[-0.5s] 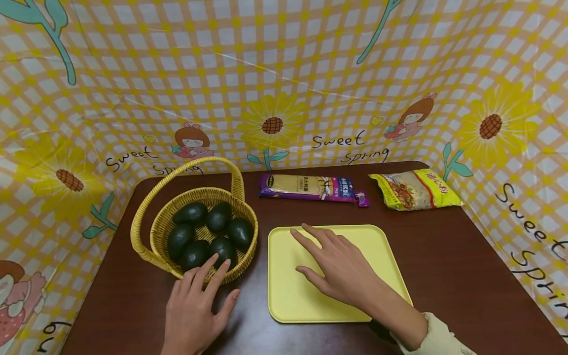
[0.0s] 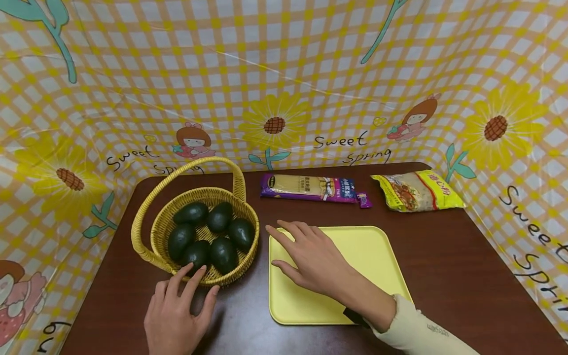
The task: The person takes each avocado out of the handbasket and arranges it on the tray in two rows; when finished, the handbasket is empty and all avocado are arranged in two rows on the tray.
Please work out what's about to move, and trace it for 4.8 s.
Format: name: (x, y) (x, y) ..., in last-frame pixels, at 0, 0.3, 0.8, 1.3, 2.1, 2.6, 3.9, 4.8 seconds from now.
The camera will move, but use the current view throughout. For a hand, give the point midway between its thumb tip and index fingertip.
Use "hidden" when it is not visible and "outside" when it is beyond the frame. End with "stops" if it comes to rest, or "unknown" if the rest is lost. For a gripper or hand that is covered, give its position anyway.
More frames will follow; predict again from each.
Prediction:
dark green avocado: (240, 234) (240, 234) (240, 234) (240, 234) (236, 235) (236, 235) (243, 228) (265, 231)
left hand: (229, 273) (220, 273) (217, 273) stops
right hand: (285, 244) (271, 239) (255, 232) (248, 231) (250, 237) (251, 237) (255, 230) (276, 233)

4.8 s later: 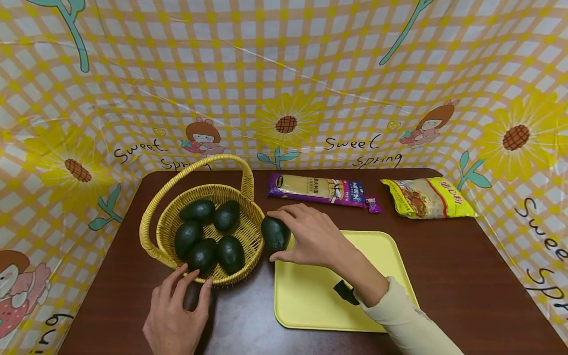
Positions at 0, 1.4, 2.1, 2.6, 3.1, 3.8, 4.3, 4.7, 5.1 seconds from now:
dark green avocado: (275, 234) (287, 241) (285, 245) (286, 247) (286, 248) (288, 248) (288, 247) (287, 237) (287, 237)
right hand: (285, 235) (297, 242) (298, 244) (298, 246) (297, 247) (298, 247) (297, 245) (293, 243) (289, 242)

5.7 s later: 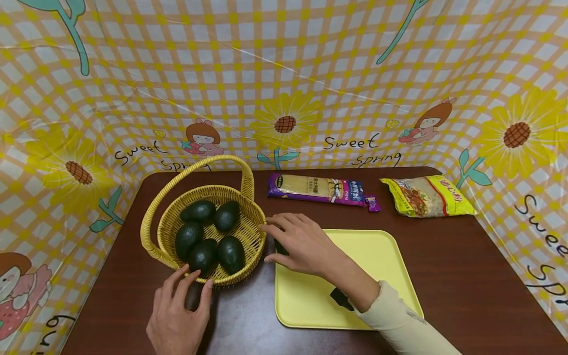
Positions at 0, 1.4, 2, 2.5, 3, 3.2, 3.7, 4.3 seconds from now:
right hand: (278, 241) (251, 246) (244, 249) (242, 251) stops

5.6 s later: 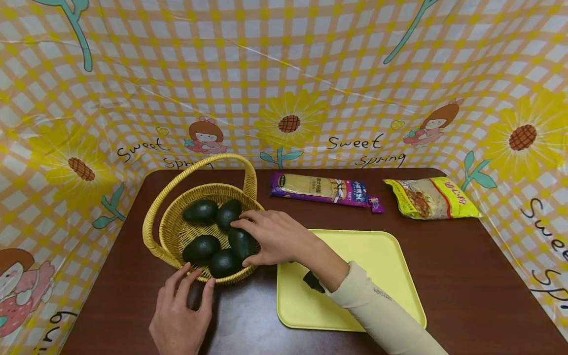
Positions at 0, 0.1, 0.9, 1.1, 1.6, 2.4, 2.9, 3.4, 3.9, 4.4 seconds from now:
dark green avocado: (243, 245) (244, 245) (252, 242) (255, 242) (261, 242) (272, 241) (280, 240) (290, 238) (301, 236) (309, 234)
right hand: (255, 243) (256, 243) (265, 242) (267, 243) (274, 243) (284, 242) (292, 241) (303, 239) (313, 237) (321, 234)

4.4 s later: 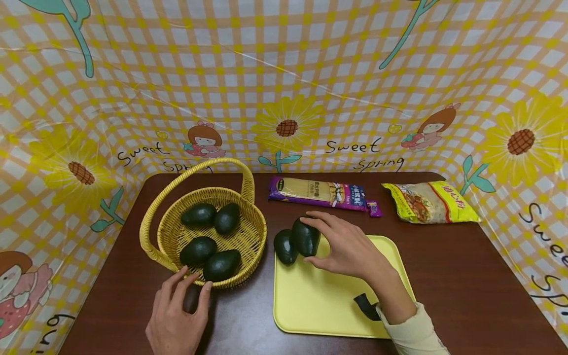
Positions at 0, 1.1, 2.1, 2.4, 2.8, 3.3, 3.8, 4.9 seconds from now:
dark green avocado: (305, 238) (313, 239) (312, 245) (313, 245) (312, 247) (309, 244) stops
right hand: (318, 238) (325, 239) (323, 245) (323, 246) (323, 246) (317, 245) (304, 245) (271, 249)

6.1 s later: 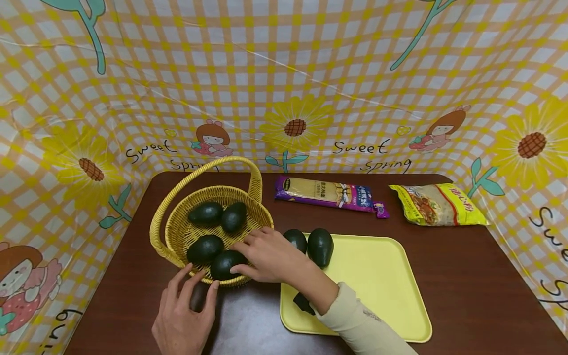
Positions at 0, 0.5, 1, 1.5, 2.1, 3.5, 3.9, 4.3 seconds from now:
dark green avocado: (228, 265) (229, 264) (231, 263) (233, 260) (236, 255) (247, 249) (250, 246) (252, 244)
right hand: (247, 258) (242, 258) (242, 261) (246, 260) (247, 254) (256, 247) (259, 245) (261, 243)

